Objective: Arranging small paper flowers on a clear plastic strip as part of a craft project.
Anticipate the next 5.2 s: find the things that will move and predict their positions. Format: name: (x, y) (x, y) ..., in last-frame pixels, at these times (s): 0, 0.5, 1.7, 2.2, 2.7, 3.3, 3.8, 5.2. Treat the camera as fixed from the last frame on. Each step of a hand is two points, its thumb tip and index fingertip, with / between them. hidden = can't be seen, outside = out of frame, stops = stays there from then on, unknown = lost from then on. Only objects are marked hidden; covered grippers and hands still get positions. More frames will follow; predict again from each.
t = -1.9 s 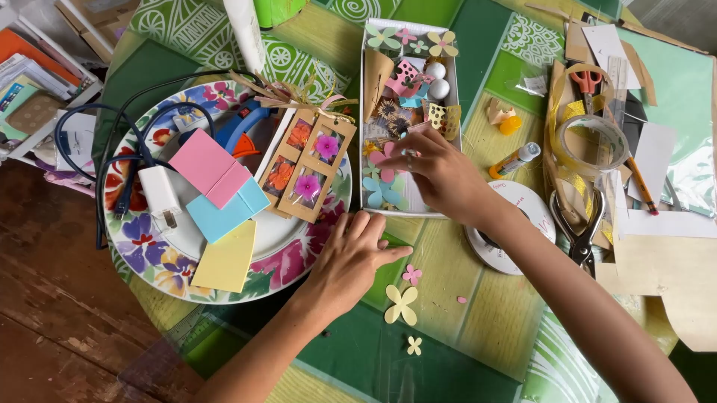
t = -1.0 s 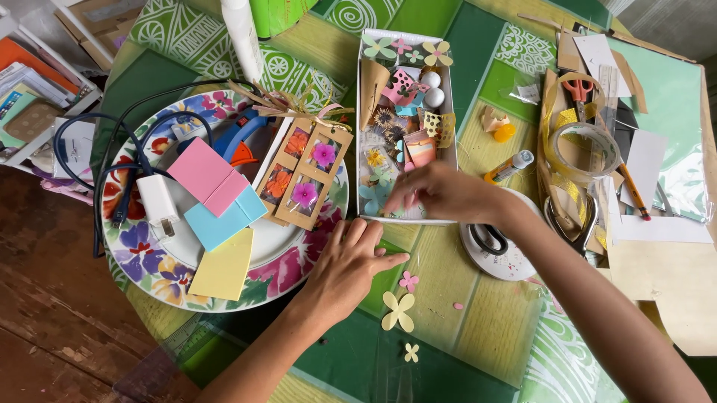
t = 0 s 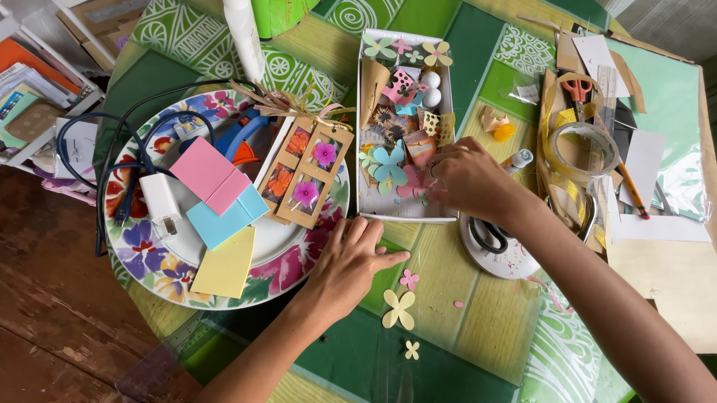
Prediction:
right hand: (424, 195)/(437, 190) (426, 207)/(421, 195) (405, 279)/(409, 282) (404, 279)/(410, 285) (405, 284)/(414, 293) (435, 277)/(403, 281) (459, 262)/(418, 256) (450, 148)/(441, 145)

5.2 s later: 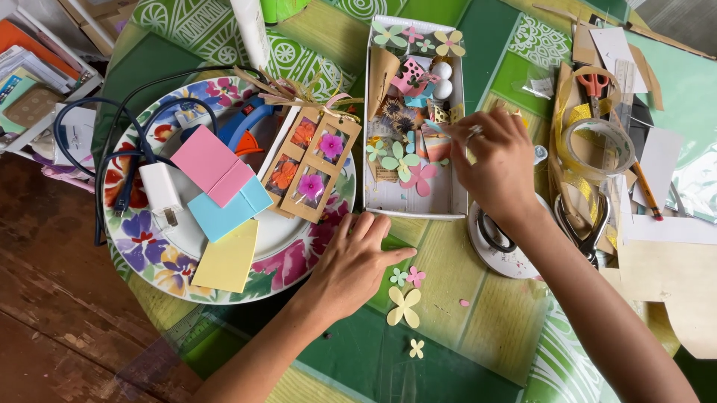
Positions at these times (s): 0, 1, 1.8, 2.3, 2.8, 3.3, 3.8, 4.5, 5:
left hand: (378, 250)/(407, 255) (376, 251)/(405, 255) (373, 248)/(417, 244) (374, 248)/(416, 243) (372, 248)/(415, 244) (375, 246)/(417, 244) (373, 248)/(416, 243) (371, 247)/(415, 243) (375, 246)/(407, 254)
right hand: (459, 140)/(449, 136) (425, 272)/(413, 263) (411, 348)/(410, 336) (413, 345)/(410, 336) (410, 342)/(422, 341) (413, 339)/(414, 333) (447, 333)/(418, 323) (428, 339)/(412, 332) (458, 182)/(427, 176)

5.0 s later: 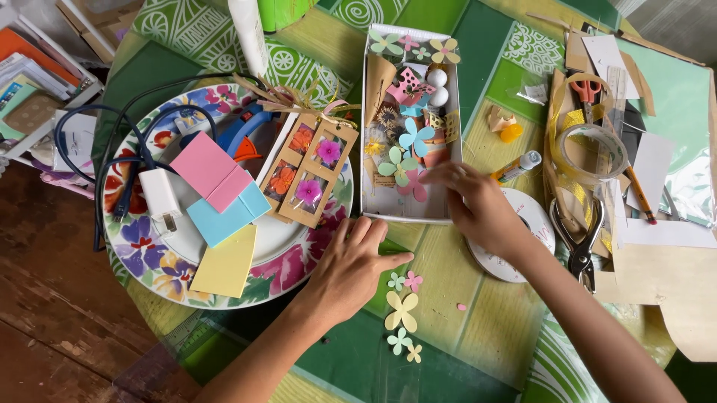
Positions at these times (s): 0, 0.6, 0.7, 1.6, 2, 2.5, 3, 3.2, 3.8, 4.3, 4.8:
small blue paper flower: hidden hidden hidden hidden hidden hidden (426, 147) (435, 176) (434, 306) (416, 330) (389, 363)
large blue paper flower: (417, 137) (392, 147) (395, 149) (417, 113) (412, 144) stops
pink punched paper scrap: (408, 84) (407, 105) (405, 103) (439, 72) stops
yellow punched paper scrap: (444, 124) (438, 114) (459, 89) stops
right hand: (455, 189)/(424, 183) (417, 185)/(383, 172) (425, 168)/(399, 146) (427, 140)/(423, 103) (419, 180)/(432, 154) (431, 158)/(423, 141) (440, 155)/(433, 146) (451, 184)/(447, 166) (445, 310)/(444, 302) (427, 336)/(429, 330) (393, 362)/(400, 351)

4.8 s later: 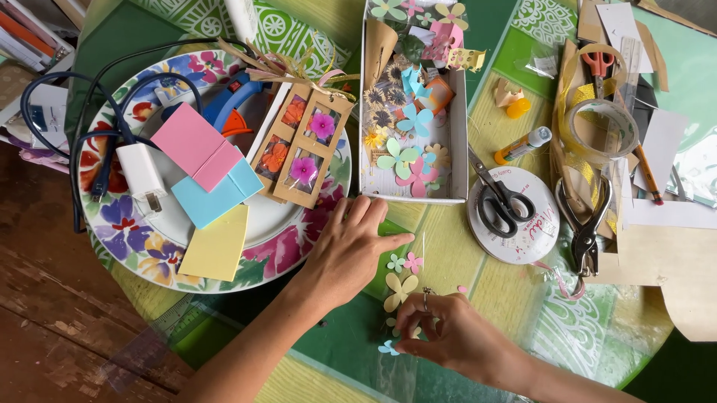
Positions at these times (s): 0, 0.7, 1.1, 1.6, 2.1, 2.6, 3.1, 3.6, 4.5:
left hand: (366, 235)/(411, 230) (367, 234)/(412, 230) (369, 234)/(412, 230) (367, 235)/(411, 230) (368, 234)/(412, 229) (368, 234)/(412, 231) (368, 235)/(412, 232) (368, 239)/(413, 234) (370, 238)/(402, 246)
right hand: (393, 348)/(400, 336) (400, 348)/(409, 342) (392, 347)/(403, 334) (396, 341)/(402, 334) (394, 355)/(402, 337) (418, 340)/(388, 340) (437, 347)/(407, 340) (413, 375)/(396, 363) (440, 156)/(402, 159)

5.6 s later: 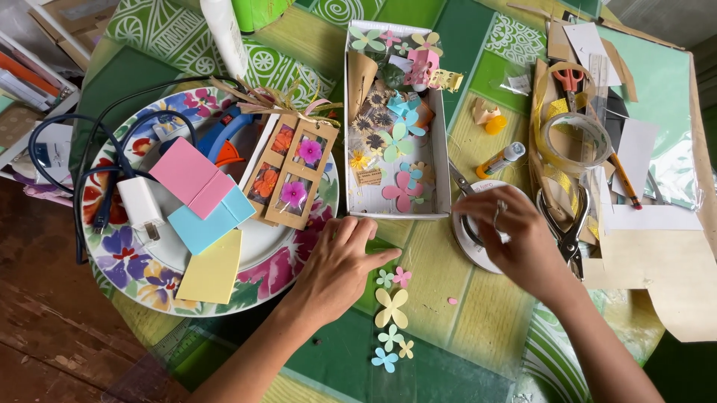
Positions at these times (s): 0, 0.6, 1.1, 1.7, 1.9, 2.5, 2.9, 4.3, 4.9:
large blue paper flower: (409, 123) (409, 123) hidden hidden hidden hidden hidden (406, 116) (389, 86)
large pink paper flower: (401, 191) (401, 191) (417, 130) hidden hidden hidden (423, 154) hidden (411, 155)
large green paper flower: (397, 142) (397, 142) (397, 142) (397, 142) (397, 142) (389, 172) (410, 122) (395, 138) (395, 138)
right hand: (482, 217)/(453, 213) (435, 171)/(411, 170) (417, 143)/(410, 131) (409, 156)/(390, 134) (419, 161)/(406, 164) (387, 183)/(382, 157) (425, 131)/(422, 120) (430, 126)/(423, 109) (421, 154)/(403, 141)

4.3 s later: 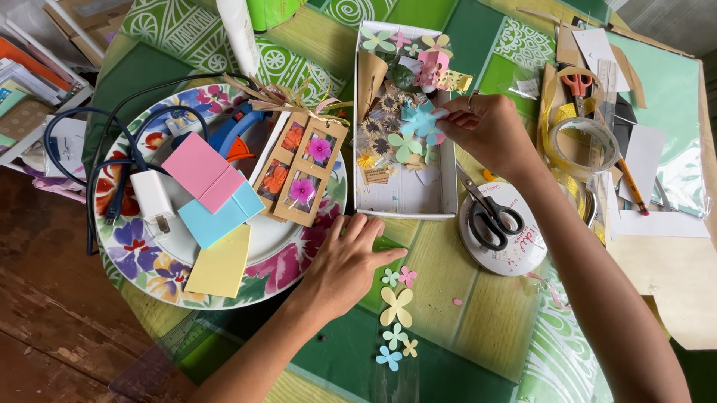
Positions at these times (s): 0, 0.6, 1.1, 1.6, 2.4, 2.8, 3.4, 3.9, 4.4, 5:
large blue paper flower: (420, 120) (404, 89) stops
right hand: (443, 130)/(437, 113) (434, 157)/(416, 144) (401, 176)/(398, 172) (429, 278)/(422, 271) (429, 314)/(423, 307) (428, 322)/(421, 311) (426, 324)/(420, 309) (432, 320)/(418, 314) (451, 306)/(419, 304) (421, 309)/(417, 302)

